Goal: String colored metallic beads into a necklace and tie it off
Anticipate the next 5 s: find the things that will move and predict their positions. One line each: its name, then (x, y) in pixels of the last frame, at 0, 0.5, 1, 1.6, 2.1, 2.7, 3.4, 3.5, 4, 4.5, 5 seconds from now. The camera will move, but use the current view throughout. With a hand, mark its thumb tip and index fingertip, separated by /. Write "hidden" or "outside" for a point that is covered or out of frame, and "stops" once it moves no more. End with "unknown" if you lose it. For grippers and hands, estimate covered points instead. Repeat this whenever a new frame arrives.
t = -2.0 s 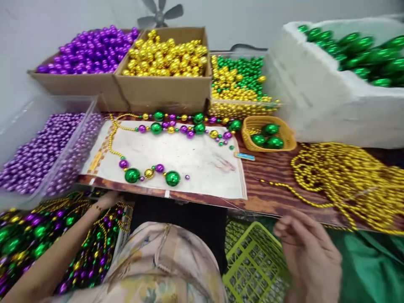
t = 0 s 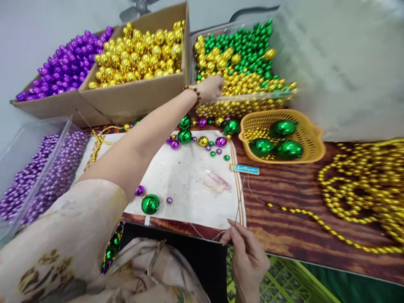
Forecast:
long threaded beading needle: (240, 200) (239, 200) (238, 199) (238, 198) (255, 195) (402, 221) (327, 219) (399, 236) (232, 193) (200, 182) (208, 179)
partly strung multicolored bead necklace: (138, 192) (138, 192) (138, 192) (138, 192) (131, 193) (132, 193) (125, 193) (125, 194) (120, 195) (119, 192) (119, 192)
left hand: (217, 93)/(221, 93) (220, 96)/(220, 96) (216, 90)/(221, 90) (156, 162)/(164, 159) (139, 211)/(141, 187) (137, 204)/(145, 190) (153, 206)/(157, 187) (157, 206)/(160, 186) (163, 196)/(168, 186) (142, 73)/(145, 72) (156, 58)/(154, 53)
right hand: (232, 227)/(228, 219) (233, 227)/(227, 219) (232, 225)/(227, 218) (228, 221)/(228, 216) (239, 223)/(243, 218) (333, 244)/(330, 243) (282, 249)/(289, 235) (302, 261)/(312, 245) (225, 221)/(225, 210) (203, 207)/(201, 205) (211, 206)/(207, 203)

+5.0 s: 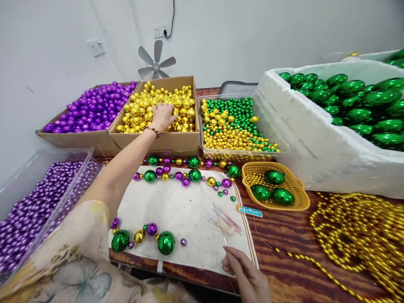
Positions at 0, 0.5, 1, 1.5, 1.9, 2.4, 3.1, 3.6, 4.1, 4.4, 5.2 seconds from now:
long threaded beading needle: (220, 226) (210, 229) (203, 238) (194, 241) (194, 240) (198, 241) (195, 236) (193, 233) (193, 237) (192, 233) (193, 239)
large gold bead: hidden (186, 198) (189, 211) (185, 206) (185, 206) (192, 219) (188, 214) (187, 213) (185, 216) (183, 206) (185, 214)
left hand: (177, 118)/(175, 115) (185, 197)/(187, 193) (190, 215)/(190, 202) (183, 202)/(187, 198) (182, 201)/(187, 198) (191, 219)/(193, 208) (184, 213)/(188, 204) (186, 212)/(187, 204) (187, 217)/(183, 205) (183, 204)/(182, 197) (187, 214)/(184, 205)
right hand: (228, 257)/(222, 253) (215, 265)/(209, 257) (211, 279)/(204, 269) (203, 282)/(197, 273) (202, 279)/(196, 270) (203, 271)/(197, 261) (199, 265)/(194, 259) (200, 260)/(192, 252) (198, 262)/(190, 256) stops

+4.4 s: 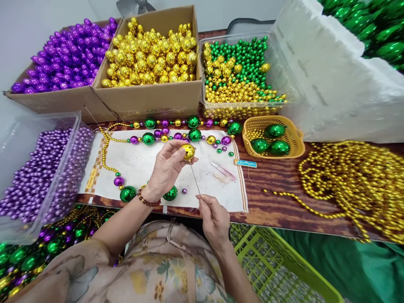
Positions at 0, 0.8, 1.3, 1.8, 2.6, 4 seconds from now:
long threaded beading needle: (195, 179) (196, 184) (202, 160) (225, 168) (223, 176) (213, 169)
large gold bead: (187, 152) (190, 159) (205, 173) (226, 180) (227, 190) (214, 181)
small green bead: (219, 151) (219, 151) (219, 151) (219, 151) (213, 149) (214, 172)
left hand: (187, 148)/(185, 145) (191, 158)/(188, 154) (205, 172)/(206, 164) (219, 166)/(221, 164) (214, 146)/(216, 147) (217, 168)/(218, 170)
right hand: (201, 200)/(195, 197) (200, 201)/(194, 197) (206, 189)/(199, 188) (226, 189)/(224, 191) (230, 203)/(227, 203) (213, 192)/(212, 192)

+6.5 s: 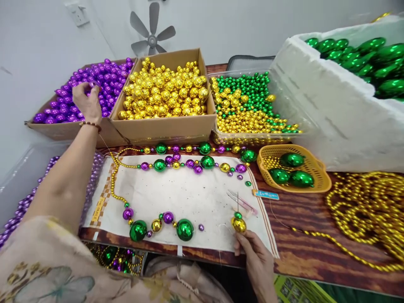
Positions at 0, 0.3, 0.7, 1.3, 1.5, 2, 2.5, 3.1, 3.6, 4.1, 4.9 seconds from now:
long threaded beading needle: (238, 206) (235, 207) (232, 208) (219, 212) (217, 212) (220, 211) (222, 212) (229, 217) (224, 196) (238, 198) (250, 196)
large gold bead: (239, 225) (238, 227) (236, 228) (230, 238) (229, 239) (230, 238) (231, 236) (232, 237) (234, 231) (243, 233) (255, 231)
small green bead: (238, 215) (237, 217) (234, 218) (224, 224) (223, 225) (225, 224) (227, 224) (230, 225) (231, 219) (241, 221) (253, 219)
large purple bead: hidden hidden (181, 186) (218, 190) (218, 191) (218, 189) (224, 193) (239, 211) (231, 207) (239, 207) (251, 205)
large purple bead: hidden (185, 178) (192, 182) stops
left hand: (106, 90)/(104, 92) (183, 179)/(185, 175) (184, 178)/(187, 178) (217, 187)/(218, 181) (218, 186)/(217, 179) (217, 186)/(215, 184) (223, 191)/(222, 186) (240, 217)/(237, 200) (237, 208)/(235, 195) (245, 204)/(245, 194) (241, 125)/(243, 126)
right hand: (237, 233)/(238, 236) (238, 236)/(238, 239) (238, 239)/(236, 240) (238, 252)/(235, 258) (238, 253)/(234, 258) (237, 252)/(234, 257) (238, 250)/(234, 255) (238, 248)/(233, 256) (239, 242)/(235, 245) (247, 245)/(242, 247) (262, 242)/(255, 249)

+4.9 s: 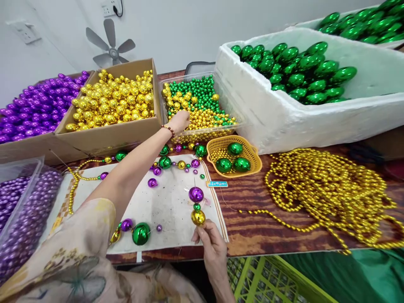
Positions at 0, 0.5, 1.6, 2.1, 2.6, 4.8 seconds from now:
long threaded beading needle: (195, 186) (176, 187) (174, 202) (201, 203) hidden hidden
large gold bead: (198, 217) (182, 224) (176, 219) (168, 224) (166, 228) hidden
small green bead: (197, 207) (179, 212) (173, 208) (175, 217) hidden hidden
large purple bead: (196, 194) (177, 197) (171, 194) (184, 209) (188, 221) (186, 221)
small gold bead: hidden (167, 173) (167, 185) (195, 206) hidden (201, 217)
left hand: (187, 123)/(190, 124) (166, 170)/(172, 170) (166, 184)/(169, 175) (197, 196)/(199, 200) (203, 217)/(205, 219) (214, 194)/(209, 190)
right hand: (202, 226)/(198, 233) (188, 236)/(186, 243) (180, 230)/(180, 236) (201, 207)/(200, 205) unknown

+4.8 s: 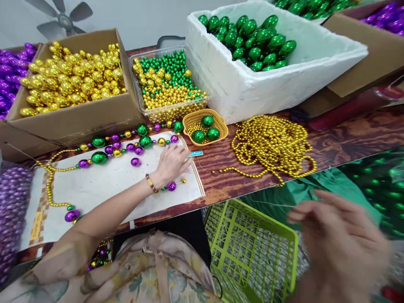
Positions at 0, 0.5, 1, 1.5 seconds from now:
long threaded beading needle: hidden (220, 173) (181, 175) (173, 179)
extra-large green bead: (198, 136) (204, 127) (160, 148) (154, 147)
left hand: (191, 159)/(188, 157) (205, 135)/(202, 125) (155, 140)/(165, 141) (147, 135)/(159, 140)

